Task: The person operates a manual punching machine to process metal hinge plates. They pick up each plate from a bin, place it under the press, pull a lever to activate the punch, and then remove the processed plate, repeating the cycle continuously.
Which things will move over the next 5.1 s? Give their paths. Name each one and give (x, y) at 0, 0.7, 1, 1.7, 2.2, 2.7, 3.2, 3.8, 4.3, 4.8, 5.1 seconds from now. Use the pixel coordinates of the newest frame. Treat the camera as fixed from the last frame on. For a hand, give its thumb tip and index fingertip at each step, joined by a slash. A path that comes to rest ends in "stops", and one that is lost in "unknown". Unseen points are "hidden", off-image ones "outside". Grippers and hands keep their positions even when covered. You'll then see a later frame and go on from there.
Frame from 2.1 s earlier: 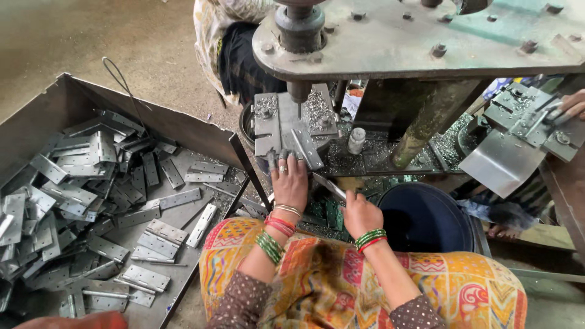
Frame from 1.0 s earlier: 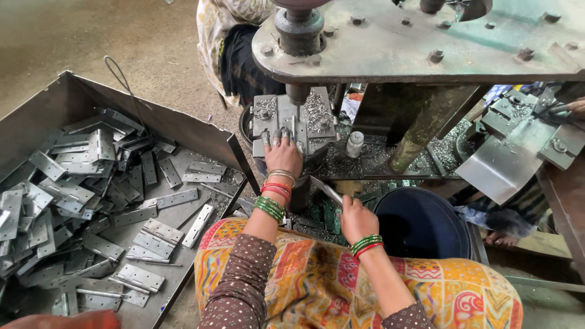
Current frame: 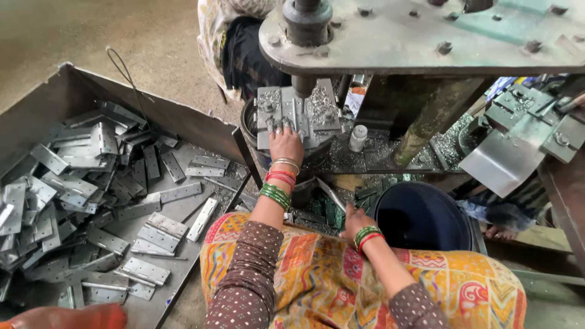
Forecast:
metal press lever: (333, 196) (332, 182) (331, 197) (333, 196) (339, 180) (342, 183) (339, 189) (334, 188) (334, 195) stops
steel hinge plate: (293, 115) (294, 112) (295, 104) (291, 98) (296, 95) stops
steel hinge plate: (167, 225) (167, 225) (167, 225) (167, 225) (169, 217) (163, 222) (204, 163) (309, 141) (302, 129) stops
left hand: (295, 140)/(293, 139) (296, 137)/(294, 135) (301, 129)/(294, 130) (301, 130)/(298, 133) (180, 217)/(165, 202) (165, 222)/(166, 207) (200, 174)/(198, 171) (311, 156)/(299, 143) (301, 147)/(295, 147) stops
right hand: (341, 234)/(352, 203) (338, 212)/(349, 192) (341, 230)/(350, 194) (341, 233)/(350, 207) (348, 197)/(354, 182) (350, 199)/(356, 186) (343, 208)/(351, 190) (342, 209)/(349, 193) (345, 230)/(353, 201) (343, 227)/(355, 202) (341, 234)/(352, 200)

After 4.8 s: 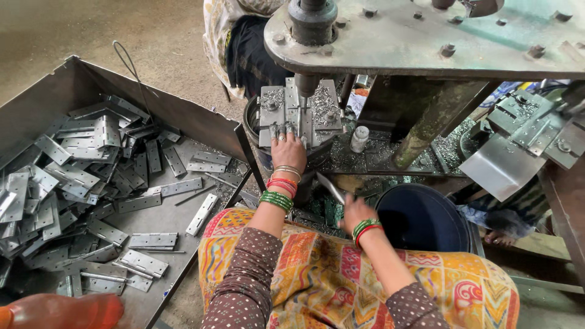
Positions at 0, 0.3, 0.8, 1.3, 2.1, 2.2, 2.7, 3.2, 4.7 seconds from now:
steel hinge plate: (298, 125) (297, 123) (293, 112) (293, 105) (294, 98) (292, 102) (315, 148) (296, 123) (295, 115)
left hand: (298, 142)/(295, 140) (300, 143)/(295, 143) (294, 139)/(292, 139) (297, 129)/(294, 131) (290, 119)/(291, 123) (292, 126)/(292, 131) (318, 151)/(307, 149) (298, 137)/(281, 119) (297, 136)/(293, 135)
right hand: (339, 224)/(352, 199) (337, 231)/(349, 198) (334, 236)/(346, 206) (338, 232)/(345, 199) (337, 232)/(349, 199) (341, 213)/(351, 193) (345, 201)/(352, 187) (346, 199)/(352, 187) (339, 233)/(350, 209)

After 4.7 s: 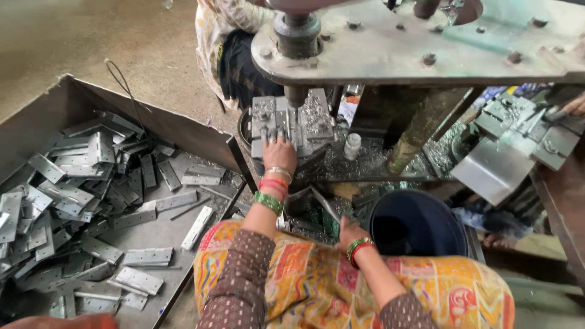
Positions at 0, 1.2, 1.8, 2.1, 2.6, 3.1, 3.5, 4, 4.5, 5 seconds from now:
metal press lever: (327, 206) (327, 210) (335, 192) (335, 191) (334, 193) (330, 194) stops
steel hinge plate: (287, 125) (288, 114) stops
steel hinge plate: (148, 256) (148, 256) (164, 245) (169, 241) (176, 234) (217, 139) (283, 136) stops
left hand: (291, 146)/(287, 145) (289, 135)/(289, 138) (160, 246)/(170, 227) (155, 248)/(161, 237) (169, 239)/(168, 229) (208, 159)/(211, 145) (274, 157)/(274, 142) (264, 155)/(262, 136) (262, 151)/(266, 133) (263, 151)/(262, 130)
right hand: (336, 241)/(347, 216) (334, 249)/(345, 221) (341, 201)/(346, 194) (342, 202)/(347, 194) (340, 204)/(344, 193) (338, 206)/(342, 195) stops

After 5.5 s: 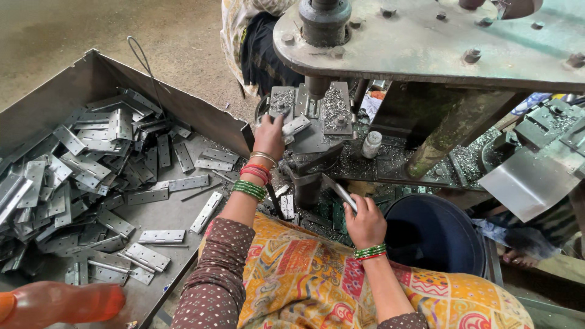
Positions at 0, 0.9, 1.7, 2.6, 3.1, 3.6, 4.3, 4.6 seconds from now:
metal press lever: (340, 191) (337, 192) (338, 188) (332, 198) (335, 208) (337, 191) stops
steel hinge plate: (295, 126) (307, 133) (303, 116) (300, 100) (306, 104) (308, 148) (295, 130) (309, 143)
left hand: (276, 135)/(281, 119) (313, 144)/(303, 145) (306, 141)/(302, 140) (302, 135)/(302, 136) (300, 124)/(300, 126) (302, 168)/(303, 156) (299, 134)/(282, 118) (310, 161)/(304, 141)
right hand: (346, 203)/(353, 196) (345, 205)/(352, 196) (350, 217)/(361, 210) (336, 245)/(352, 212) (336, 247)/(352, 210) (345, 206)/(352, 194) stops

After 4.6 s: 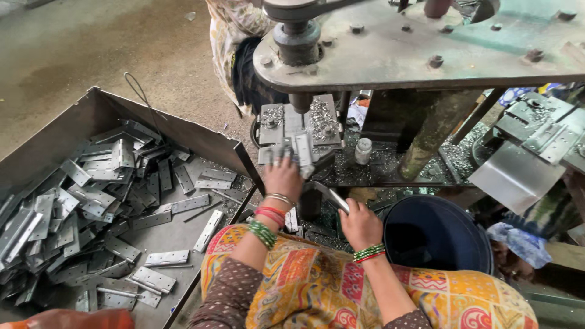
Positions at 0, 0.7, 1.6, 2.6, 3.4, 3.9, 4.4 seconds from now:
steel hinge plate: (300, 153) (293, 136) (290, 121) (289, 116) (288, 109) stops
steel hinge plate: (208, 230) (208, 230) (208, 230) (208, 230) (208, 230) (203, 210) (192, 181)
left hand: (302, 169)/(295, 151) (294, 153)/(291, 145) (291, 143)/(291, 144) (289, 139)/(290, 140) (196, 224)/(194, 216) (204, 224)/(198, 213) (200, 191)/(201, 184)
right hand: (340, 208)/(348, 201) (343, 231)/(353, 214) (337, 240)/(348, 212) (338, 240)/(349, 207) (337, 202)/(343, 193) (336, 203)/(342, 193) (335, 207)/(341, 197)

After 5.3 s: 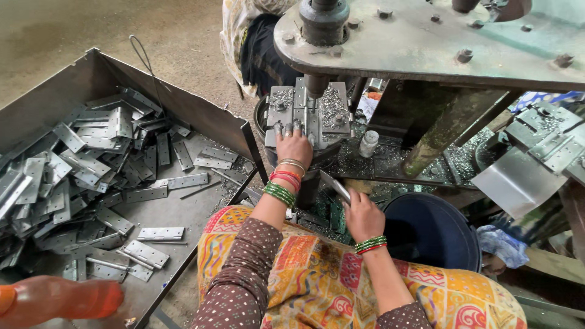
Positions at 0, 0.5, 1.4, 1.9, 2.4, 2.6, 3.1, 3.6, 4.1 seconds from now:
metal press lever: (336, 186) (336, 194) (333, 198) (333, 183) (333, 185) (332, 197) (334, 189) (336, 187) (339, 186)
steel hinge plate: (304, 128) (299, 123) (294, 116) (297, 106) (297, 108) (300, 101) (301, 98) (302, 105) (318, 139)
left hand: (312, 136)/(303, 139) (305, 142)/(302, 141) (300, 141)/(298, 142) (302, 133)/(301, 136) (306, 134)/(301, 139) (303, 131)/(302, 134) (298, 123)/(298, 126) (301, 135)/(299, 139) (315, 145)/(311, 146)
right hand: (344, 205)/(352, 191) (345, 225)/(356, 200) (341, 234)/(354, 203) (343, 223)/(355, 198) (339, 222)/(355, 198) (337, 239)/(353, 205) (340, 230)/(356, 200) (343, 212)/(352, 195) (346, 202)/(355, 194)

